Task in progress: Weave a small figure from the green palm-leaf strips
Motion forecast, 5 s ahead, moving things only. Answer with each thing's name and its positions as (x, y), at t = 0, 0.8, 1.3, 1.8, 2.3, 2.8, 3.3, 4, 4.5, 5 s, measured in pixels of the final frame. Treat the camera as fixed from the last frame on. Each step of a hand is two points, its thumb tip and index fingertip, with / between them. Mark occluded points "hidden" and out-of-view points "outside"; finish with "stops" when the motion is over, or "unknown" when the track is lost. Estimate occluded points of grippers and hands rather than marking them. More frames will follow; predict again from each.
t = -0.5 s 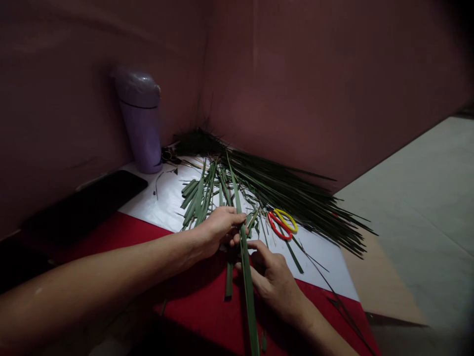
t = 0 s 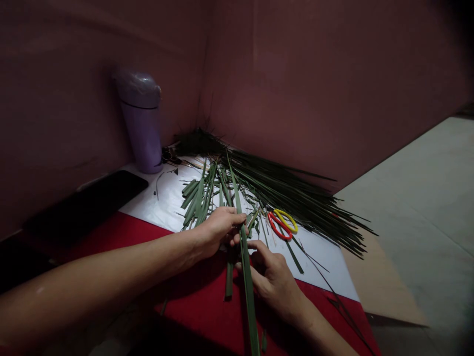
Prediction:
long green palm leaf: (245, 259) (246, 258) (248, 258) (259, 258) stops
left hand: (249, 217)/(244, 223) (249, 216)/(244, 222) (248, 213)/(245, 220) (246, 210)/(243, 216) (246, 209)/(242, 213) (247, 210)/(243, 213) (242, 205)/(240, 209) (246, 207)/(243, 211) (242, 203)/(240, 208) (246, 207)/(243, 212)
right hand: (243, 263)/(240, 251) (242, 263)/(240, 251) (243, 262)/(241, 250) (247, 259)/(248, 251) (246, 260)/(247, 249) (249, 257)/(249, 249) (249, 260)/(249, 249) (249, 257)/(249, 250) (250, 257)/(250, 250) (247, 259)/(250, 250)

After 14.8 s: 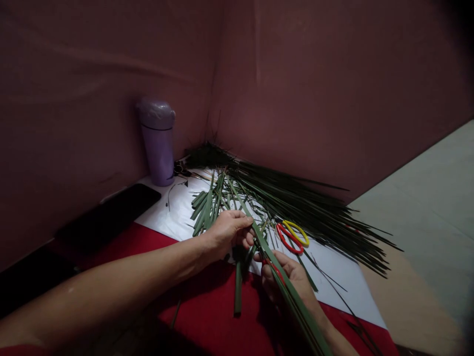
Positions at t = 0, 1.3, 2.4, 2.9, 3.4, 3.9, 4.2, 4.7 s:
long green palm leaf: (275, 265) (275, 263) (288, 256) (294, 265) (297, 263) (293, 262) (284, 252) (279, 253)
small red cutter: (278, 273) (276, 270) (289, 242) (288, 248) (287, 254) (285, 256) (281, 256) (283, 265)
left hand: (256, 220)/(252, 225) (255, 218)/(252, 224) (358, 212)/(349, 217) unknown
right hand: (261, 266)/(258, 261) (260, 265)/(257, 260) (275, 246)/(272, 252) (280, 244)/(275, 252) (278, 244)/(273, 247) (277, 250)/(272, 246) (272, 252)/(269, 250) (272, 258)/(265, 254)

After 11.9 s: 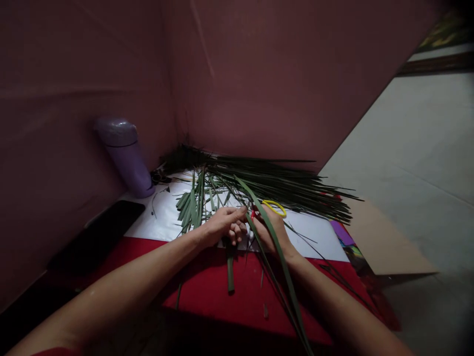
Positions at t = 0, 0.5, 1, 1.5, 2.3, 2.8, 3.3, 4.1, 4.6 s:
long green palm leaf: (271, 232) (255, 243) (255, 243) (253, 236) (246, 231) (246, 223) (247, 222) (231, 209) (240, 214)
small red cutter: (253, 215) (245, 206) (259, 204) (262, 203) (237, 198) stops
left hand: (246, 208)/(249, 221) (250, 219)/(247, 223) (236, 202)/(231, 204) (228, 192)/(227, 200) (230, 194)/(228, 204) (233, 202)/(235, 195) (233, 199)/(235, 201) (226, 190)/(227, 189) (232, 200)/(235, 195)
right hand: (251, 215)/(251, 215) (249, 205)/(249, 198) (260, 203)/(259, 195) (267, 204)/(261, 203) (240, 196)/(241, 201) (236, 205)/(234, 204) (240, 200)/(237, 201) (231, 213)/(233, 220) (240, 211)/(240, 220)

